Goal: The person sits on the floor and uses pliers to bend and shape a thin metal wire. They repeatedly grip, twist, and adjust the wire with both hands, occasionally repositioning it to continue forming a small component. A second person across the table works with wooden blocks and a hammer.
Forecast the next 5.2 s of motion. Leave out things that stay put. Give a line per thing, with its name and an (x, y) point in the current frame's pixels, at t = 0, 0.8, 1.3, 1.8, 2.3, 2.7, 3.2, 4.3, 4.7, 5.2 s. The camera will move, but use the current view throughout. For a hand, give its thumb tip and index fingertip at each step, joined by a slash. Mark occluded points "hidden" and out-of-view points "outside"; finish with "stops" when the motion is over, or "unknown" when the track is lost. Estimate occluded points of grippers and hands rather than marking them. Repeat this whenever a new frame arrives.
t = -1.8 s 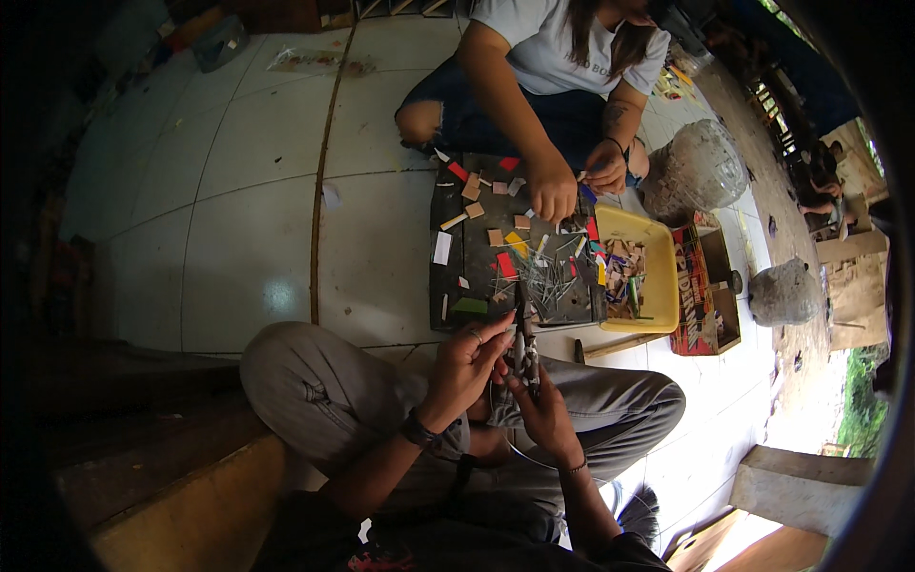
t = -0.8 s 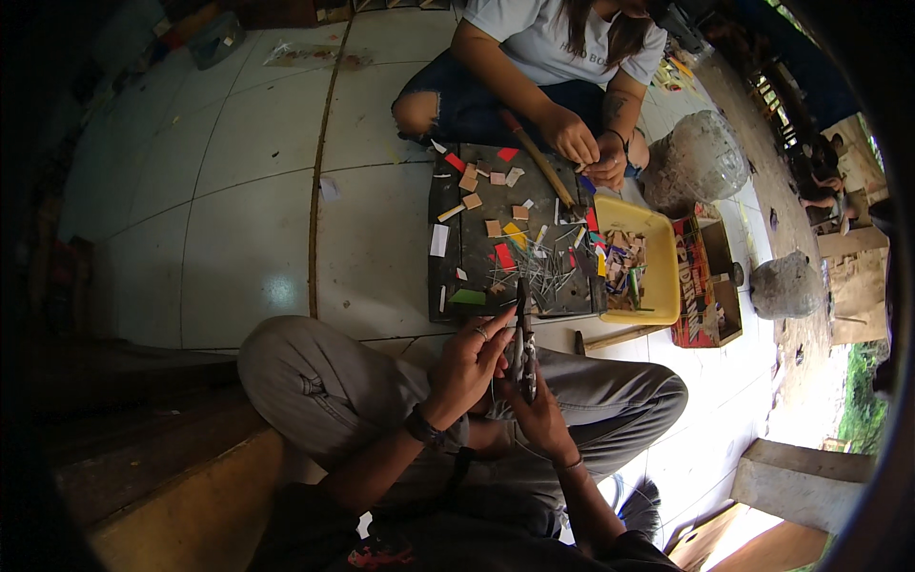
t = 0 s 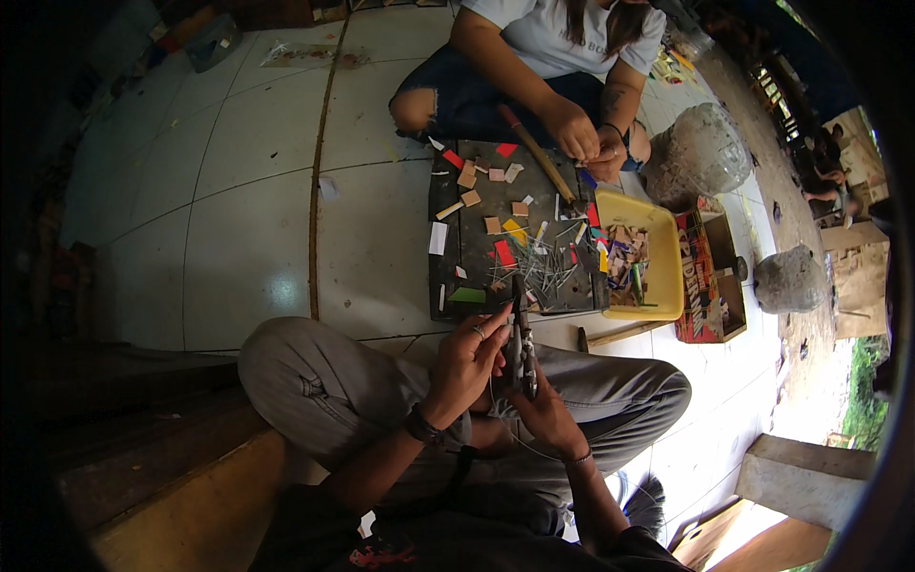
long thin metal wire: (493, 400) (490, 398) (489, 398) (488, 396) (490, 399) (487, 399) (482, 396) (484, 372) stops
left hand: (506, 334)/(512, 306) (503, 331)/(510, 306) (501, 331)/(507, 306) (500, 330)/(508, 307) (503, 333)/(509, 307) (501, 331)/(508, 308) (495, 328)/(502, 306) (491, 312)/(490, 302) (488, 310)/(488, 303) (495, 317)/(495, 309)
right hand: (511, 394)/(527, 349) (508, 392)/(521, 363) (506, 378)/(514, 362) (514, 377)/(521, 362) (517, 385)/(523, 379) (507, 389)/(514, 367) (505, 377)/(508, 364) (520, 381)/(529, 345) (506, 385)/(512, 352) (505, 382)/(509, 352)

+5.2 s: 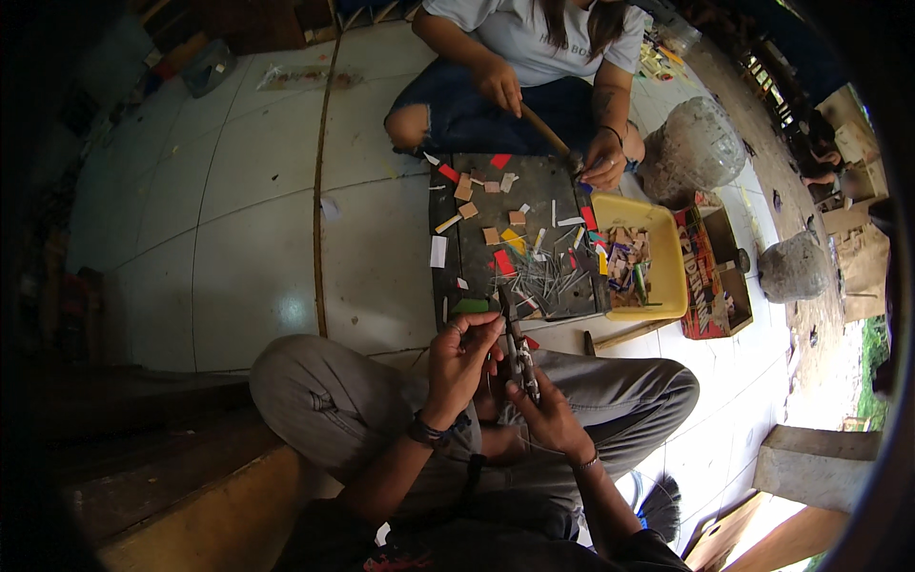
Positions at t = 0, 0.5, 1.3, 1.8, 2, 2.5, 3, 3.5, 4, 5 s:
metal pliers with wrapped handles: (516, 345) (517, 348) (517, 350) (516, 344) (519, 337) (513, 336) (519, 327) (551, 314) (523, 349) (519, 350)
left hand: (499, 325)/(498, 318) (501, 328)/(500, 322) (502, 331)/(498, 323) (501, 328)/(500, 317) (502, 334)/(501, 312) (499, 334)/(497, 309) (505, 343)/(501, 315) (494, 332)/(492, 309) (498, 331)/(492, 319) (507, 331)/(500, 324)
right hand: (512, 389)/(515, 359) (513, 397)/(522, 351) (513, 401)/(523, 363) (511, 386)/(517, 369) (514, 382)/(515, 367) (512, 379)/(515, 364) (515, 374)/(510, 365) (539, 368)/(525, 362) (523, 395)/(532, 366) (515, 395)/(522, 361)

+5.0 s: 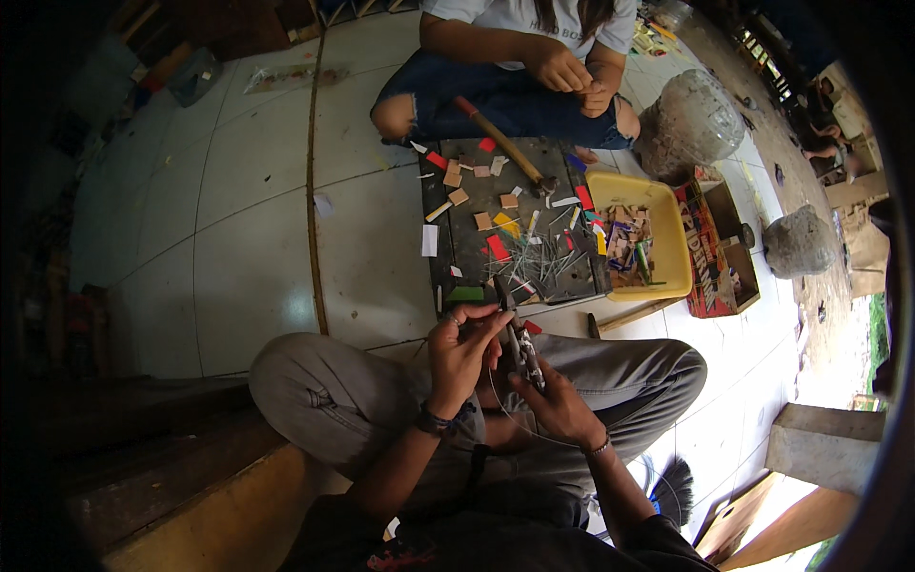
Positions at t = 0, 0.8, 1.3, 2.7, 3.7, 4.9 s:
metal pliers with wrapped handles: (519, 336) (514, 331) (510, 325) (556, 331) (529, 342) (521, 339)
long thin metal wire: (493, 386) (497, 383) (502, 377) (504, 371) (498, 383) (496, 383)
left hand: (504, 318)/(497, 311) (500, 323)/(496, 303) (501, 337)/(494, 301) (491, 321)/(490, 313) (496, 323)/(496, 303) (500, 325)/(501, 314)
right hand: (517, 383)/(523, 347) (512, 371)/(518, 360) (509, 368)/(516, 358) (514, 388)/(513, 371) (529, 388)/(543, 337) (519, 385)/(532, 334)

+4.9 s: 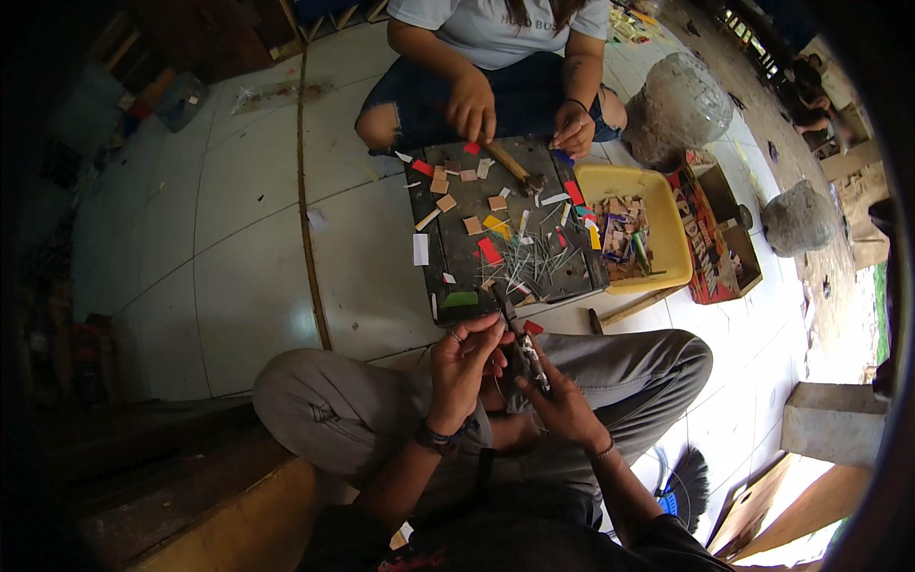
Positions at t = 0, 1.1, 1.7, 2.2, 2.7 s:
metal pliers with wrapped handles: (520, 340) (511, 337) (508, 343) (514, 320) (521, 344)
long thin metal wire: (497, 386) (498, 387) (489, 386) (489, 369) (500, 368)
left hand: (497, 328)/(497, 317) (489, 328)/(489, 312) stops
right hand: (521, 386)/(531, 335) (514, 370)/(524, 361) (514, 381)/(521, 365) (521, 368)/(526, 330) (514, 393)/(517, 360)

